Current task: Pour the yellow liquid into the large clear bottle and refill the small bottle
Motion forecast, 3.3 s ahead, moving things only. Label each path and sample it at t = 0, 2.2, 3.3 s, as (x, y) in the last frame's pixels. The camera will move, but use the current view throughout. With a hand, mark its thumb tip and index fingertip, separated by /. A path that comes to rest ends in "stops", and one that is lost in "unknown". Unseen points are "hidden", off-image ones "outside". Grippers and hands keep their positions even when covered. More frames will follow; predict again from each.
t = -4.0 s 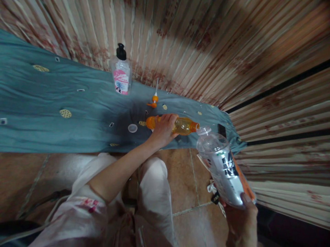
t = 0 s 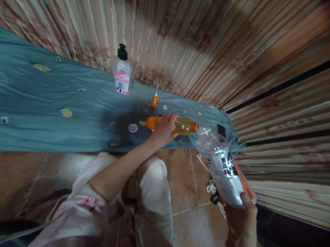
left hand: (175, 134)/(178, 119) (183, 138)/(179, 119) (181, 136)/(179, 119)

